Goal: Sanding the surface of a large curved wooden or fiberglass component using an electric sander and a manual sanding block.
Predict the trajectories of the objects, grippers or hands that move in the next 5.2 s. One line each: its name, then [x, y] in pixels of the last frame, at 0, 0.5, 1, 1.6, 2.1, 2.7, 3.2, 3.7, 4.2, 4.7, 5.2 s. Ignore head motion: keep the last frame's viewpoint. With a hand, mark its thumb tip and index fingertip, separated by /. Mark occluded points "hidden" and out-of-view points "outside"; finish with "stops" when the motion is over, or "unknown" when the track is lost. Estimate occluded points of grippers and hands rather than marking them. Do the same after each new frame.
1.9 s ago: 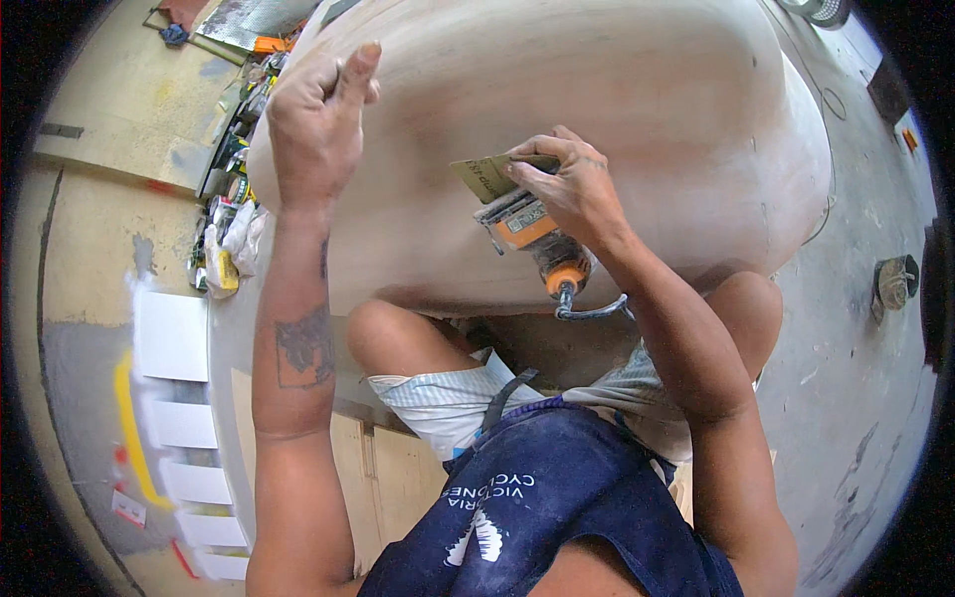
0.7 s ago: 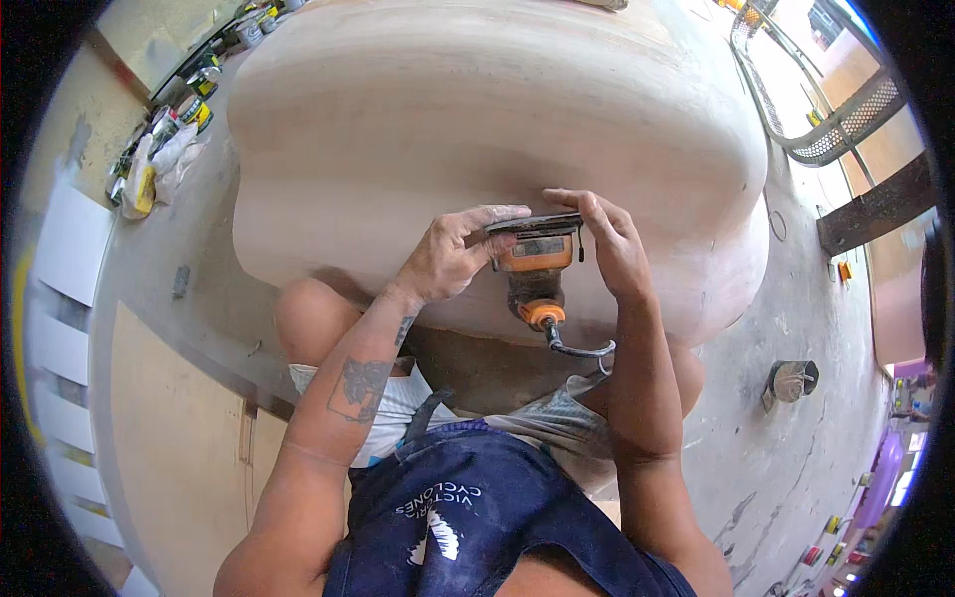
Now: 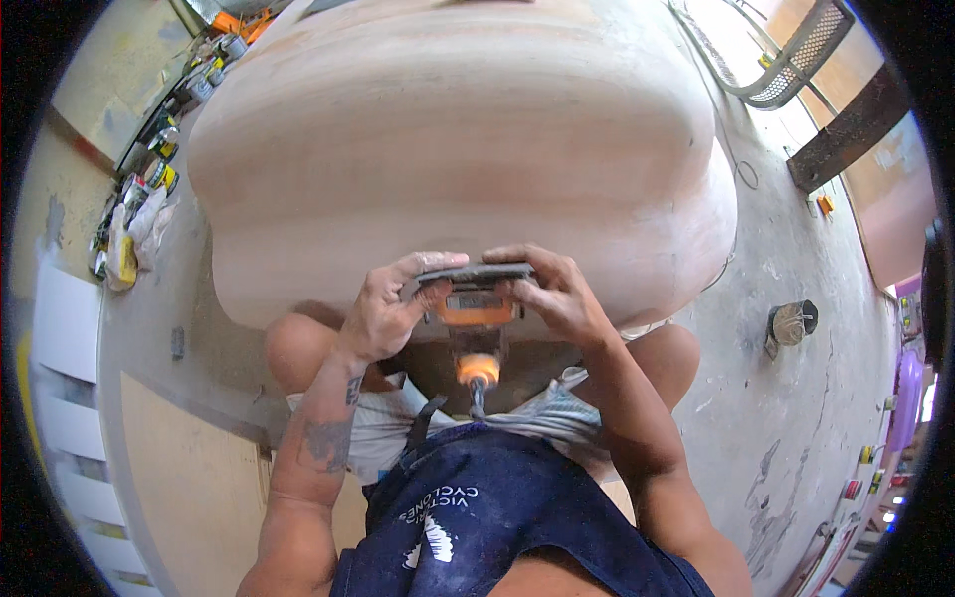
orange electric palm sander: [476, 319] [470, 450] [466, 456] [467, 455] [466, 457] [467, 457] [467, 452] stops
dark gray sandpaper sheet: [477, 270] [473, 399] [469, 404] [469, 404] [464, 406] [463, 407] [469, 402] stops
left hand: [449, 288]/[460, 263] [451, 424]/[459, 392] [448, 427]/[455, 398] [454, 420]/[462, 393] [446, 424]/[455, 391] [440, 427]/[454, 395] [446, 423]/[452, 392] [447, 418]/[452, 394] [445, 410]/[451, 394] [439, 397]/[447, 393] [446, 414]/[452, 388]
right hand: [505, 294]/[490, 267] [512, 413]/[495, 392] [502, 418]/[491, 396] [486, 423]/[486, 394] [479, 419]/[479, 395] [479, 422]/[479, 398] [500, 409]/[486, 384] [499, 410]/[485, 391] [499, 408]/[484, 391] [495, 405]/[482, 388] [506, 389]/[492, 382]

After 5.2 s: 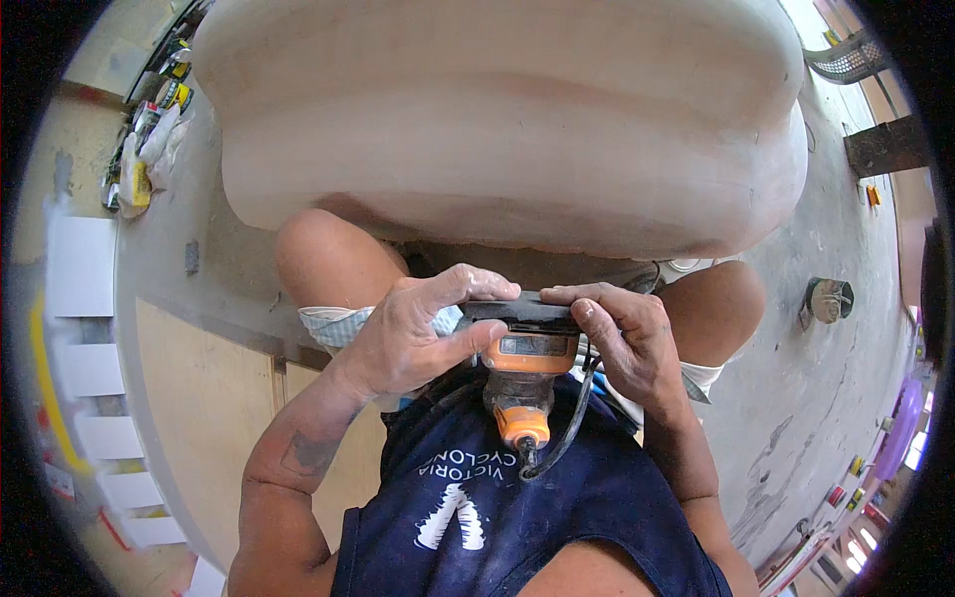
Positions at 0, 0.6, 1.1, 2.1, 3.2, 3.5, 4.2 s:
left hand: [499, 332]/[508, 298] [499, 317]/[505, 294] [498, 317]/[502, 302] [496, 333]/[501, 312] [524, 343]/[506, 325] [523, 345]/[505, 330] [517, 346]/[498, 329]
right hand: [575, 306]/[556, 295] [563, 320]/[551, 296] [561, 324]/[551, 299] [576, 334]/[567, 310] [574, 348]/[576, 328] [584, 351]/[576, 326] [583, 349]/[574, 322]

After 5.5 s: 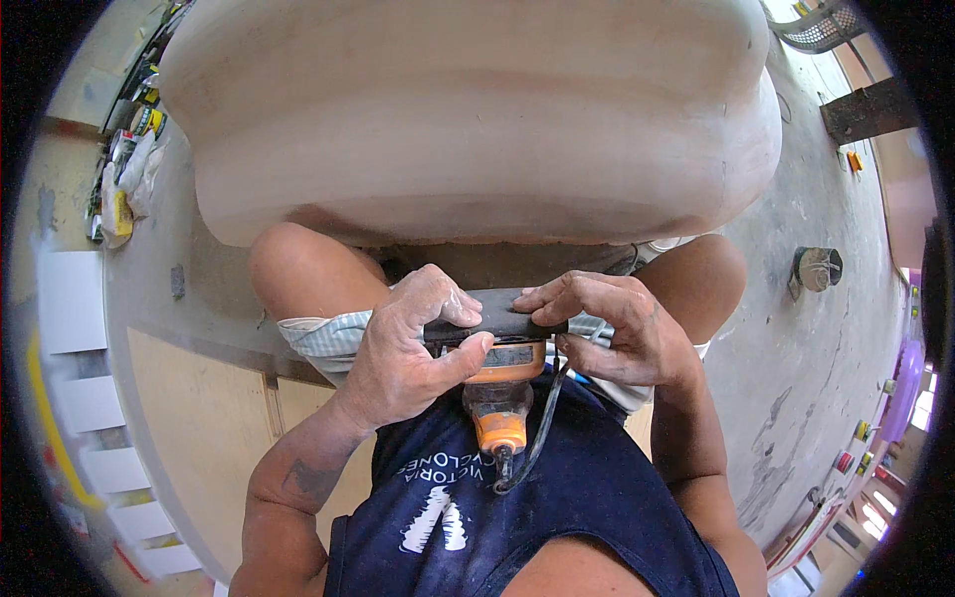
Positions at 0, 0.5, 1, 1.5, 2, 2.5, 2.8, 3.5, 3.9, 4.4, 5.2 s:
orange electric palm sander: [500, 381] [502, 397] [495, 399] [492, 396] [494, 394] [497, 399] [497, 395] [489, 409] [506, 400] [504, 398] [489, 374]
dark gray sandpaper sheet: [500, 312] [511, 330] [498, 342] [474, 329] [480, 338] [489, 343] [493, 333] [491, 351] [500, 333] [498, 343] [466, 316]
left hand: [486, 345]/[467, 326] [494, 361]/[485, 337] [477, 367]/[479, 351] [400, 342]/[413, 321] [463, 370]/[480, 308] [475, 365]/[491, 322] [466, 365]/[482, 326] [507, 376]/[498, 278] [512, 363]/[494, 290] [520, 372]/[499, 315] [488, 366]/[495, 291]
right hand: [564, 345]/[551, 324] [524, 361]/[512, 315] [513, 369]/[498, 332] [505, 361]/[499, 335] [505, 353]/[500, 328] [512, 360]/[510, 338] [523, 360]/[515, 334] [500, 387]/[490, 340] [531, 389]/[535, 244] [513, 403]/[504, 295] [493, 327]/[483, 272]

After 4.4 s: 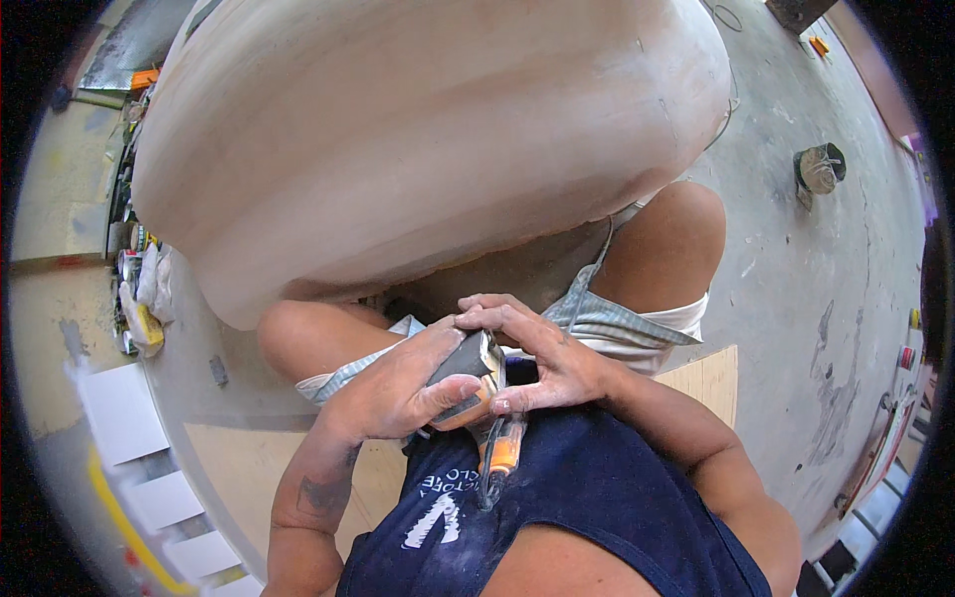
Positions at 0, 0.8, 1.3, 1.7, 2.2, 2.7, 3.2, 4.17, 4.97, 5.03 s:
orange electric palm sander: [483, 412] [471, 392] [430, 273] [597, 41] [750, 117] [702, 187] [730, 230] hidden hidden hidden
dark gray sandpaper sheet: [466, 363] [434, 346] [365, 275] [491, 8] [779, 120] [701, 198] [723, 214] hidden hidden hidden
left hand: [478, 388]/[470, 334] [454, 388]/[460, 313] [449, 360]/[388, 210] [576, 172]/outside outside outside outside outside outside outside
right hand: [494, 415]/[461, 317] [465, 348]/[443, 300] [479, 248]/[421, 268] [643, 94]/[578, 34] [762, 109]/[733, 59] [739, 181]/[700, 156] [773, 240]/[728, 224] unknown

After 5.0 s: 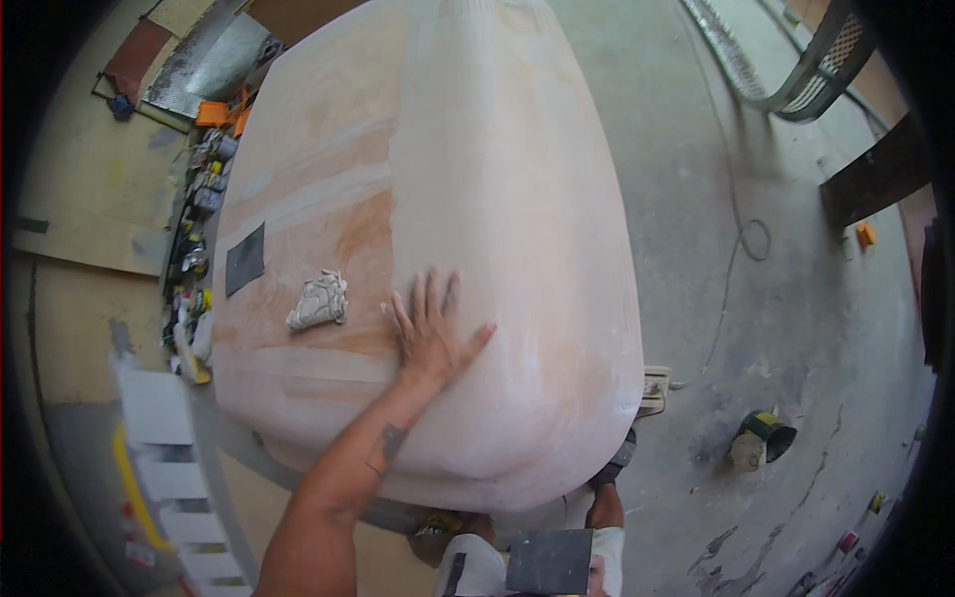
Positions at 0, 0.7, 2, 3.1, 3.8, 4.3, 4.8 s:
orange electric palm sander: hidden [681, 536] [660, 536] outside outside [574, 595] [583, 595]
dark gray sandpaper sheet: hidden [680, 528] [651, 532] outside [542, 596] [571, 594] [578, 595]
stained tan square sheet: [430, 548] [430, 548] [430, 548] [442, 547] [466, 545] [448, 542] [466, 538]
left hand: [487, 327]/[450, 273] [617, 329]/[608, 290] [501, 387]/[460, 346] [449, 557]/[426, 557] [479, 557]/[475, 555] [437, 547]/[424, 538] [461, 548]/[450, 548]

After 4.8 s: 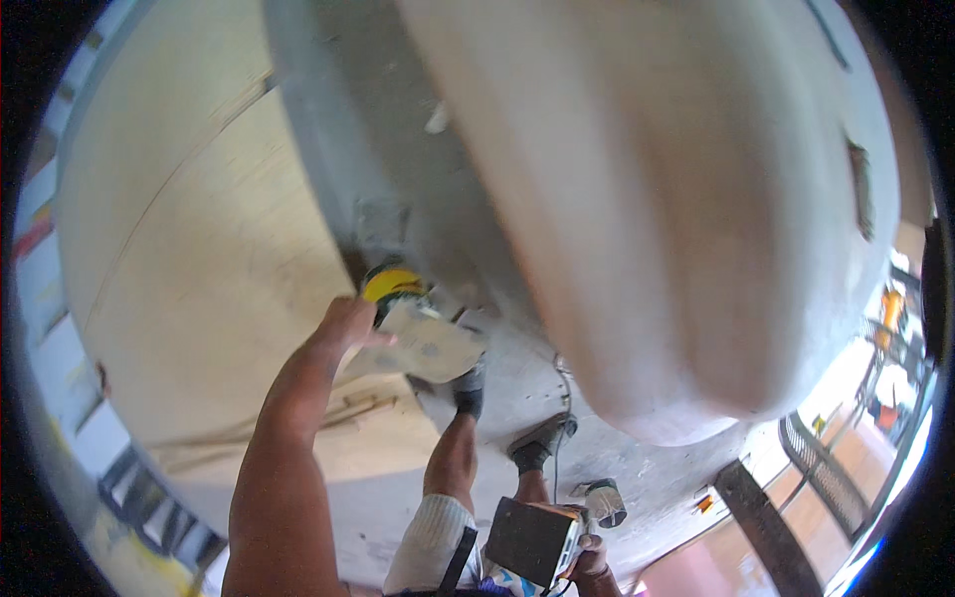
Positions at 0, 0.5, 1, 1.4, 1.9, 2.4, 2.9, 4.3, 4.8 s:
orange electric palm sander: [540, 545] [530, 546] [589, 582] outside outside outside [856, 530] [890, 418] [891, 419]
dark gray sandpaper sheet: [528, 540] [514, 538] [584, 577] outside outside outside [860, 531] [892, 413] [894, 413]
stained tan square sheet: [421, 345] [423, 351] [391, 423] [483, 528] [661, 495] [739, 460] [752, 443] [823, 395] [793, 430]
yellow-labeled paint can: [392, 290] [390, 323] hidden hidden hidden hidden hidden hidden [769, 465]
left hand: [389, 344]/[362, 322] [393, 373]/[356, 365] [383, 500]/[342, 508] outside [669, 519]/[628, 514] [759, 479]/[729, 480] [766, 473]/[735, 471] [824, 423]/[804, 426] [789, 453]/[755, 473]
right hand: [579, 541]/[547, 522] [566, 548]/[542, 527] [608, 583]/[593, 569] outside outside outside/[783, 595] [852, 537]/[856, 529] [891, 428]/[891, 417] [894, 427]/[891, 423]

